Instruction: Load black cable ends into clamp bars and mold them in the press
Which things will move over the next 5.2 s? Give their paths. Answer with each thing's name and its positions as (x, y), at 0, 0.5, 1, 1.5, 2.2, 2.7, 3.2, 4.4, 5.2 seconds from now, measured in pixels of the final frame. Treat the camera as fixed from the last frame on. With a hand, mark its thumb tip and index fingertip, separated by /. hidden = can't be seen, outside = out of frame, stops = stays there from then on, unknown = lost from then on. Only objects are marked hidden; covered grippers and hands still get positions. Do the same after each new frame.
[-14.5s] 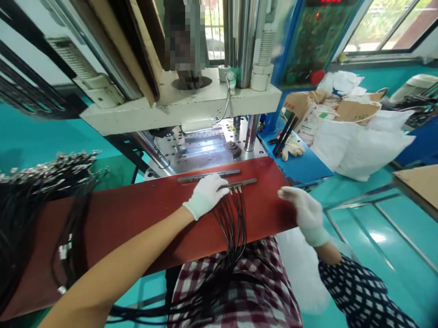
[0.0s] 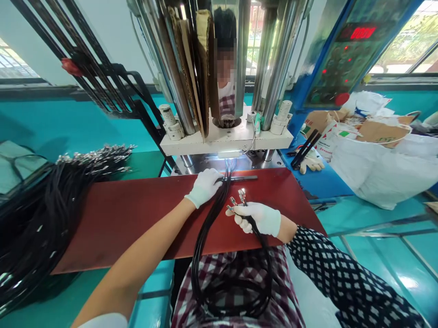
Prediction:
gray metal clamp bar: (231, 179) (192, 192) (224, 187) (220, 190) stops
bundle of black cables with metal ends: (267, 264) (270, 269) (263, 263) (262, 265) (259, 263) (257, 265) (258, 264) (257, 258) (257, 259)
left hand: (217, 185)/(220, 180) (194, 194)/(189, 196) (228, 176)/(228, 193) (224, 177)/(226, 194) (224, 180)/(224, 192) (225, 181)/(224, 195) (224, 181)/(225, 196) (226, 182)/(225, 199) (223, 179)/(225, 195)
right hand: (232, 209)/(230, 217) (232, 214)/(236, 220) (222, 210)/(225, 216) (222, 213)/(226, 218) (222, 205)/(226, 212) (220, 210)/(225, 214) (224, 211)/(228, 215) (227, 205)/(229, 211) (235, 198)/(236, 200)

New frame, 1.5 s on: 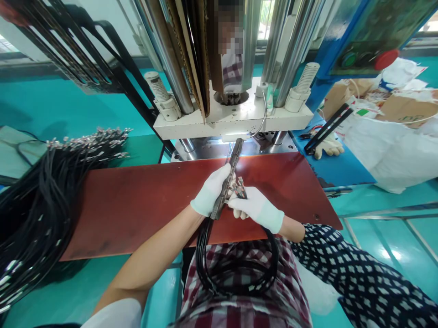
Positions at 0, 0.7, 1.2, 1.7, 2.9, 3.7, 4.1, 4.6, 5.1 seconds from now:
left hand: (231, 163)/(233, 182) (231, 166)/(231, 180) (233, 168)/(232, 183) (231, 168)/(232, 184) (234, 169)/(232, 188) (230, 166)/(232, 183) (235, 171)/(235, 187) (240, 178)/(236, 189) (234, 171)/(232, 186)
right hand: (229, 203)/(233, 208) (229, 195)/(234, 201) (227, 200)/(233, 204) (231, 201)/(236, 205) (235, 195)/(237, 200) (244, 187)/(244, 188) (239, 187)/(242, 195) (235, 194)/(245, 205) (239, 181)/(240, 187)

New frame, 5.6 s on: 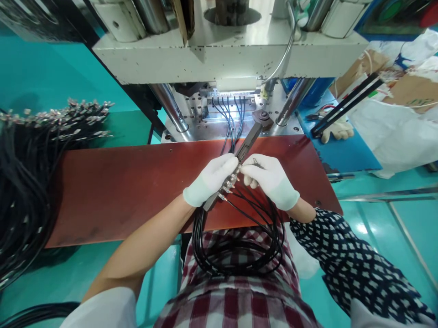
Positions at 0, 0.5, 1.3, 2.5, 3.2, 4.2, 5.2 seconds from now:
gray metal clamp bar: (233, 166) (232, 167) (235, 170) (234, 173) (237, 174) (241, 178) (242, 177)
left hand: (239, 159)/(235, 173) (238, 159)/(237, 174) (242, 164)/(238, 178) (242, 166)/(238, 181) (246, 171)/(234, 182) (249, 177)/(237, 186) (248, 172)/(236, 184)

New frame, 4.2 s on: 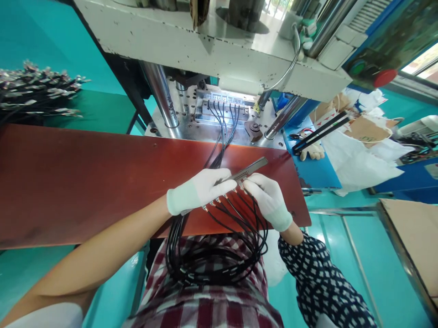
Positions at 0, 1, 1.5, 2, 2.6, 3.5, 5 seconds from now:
bundle of black cables with metal ends: (176, 230) (176, 230) (176, 230) (176, 230) (176, 230) (176, 230) (196, 188)
bundle of black cables with metal ends: (259, 245) (260, 247) (258, 250) (257, 251) (252, 257) (246, 262) (257, 219)
left hand: (238, 183)/(224, 191) (238, 179)/(224, 189) (237, 178)/(225, 190) (236, 178)/(226, 189) (235, 176)/(226, 188) (235, 175)/(222, 186) (237, 123)/(238, 130)
right hand: (245, 180)/(247, 192) (247, 186)/(249, 185) (242, 188)/(244, 190) (234, 192)/(237, 191) (229, 197)/(230, 204) (217, 206)/(219, 213) unknown

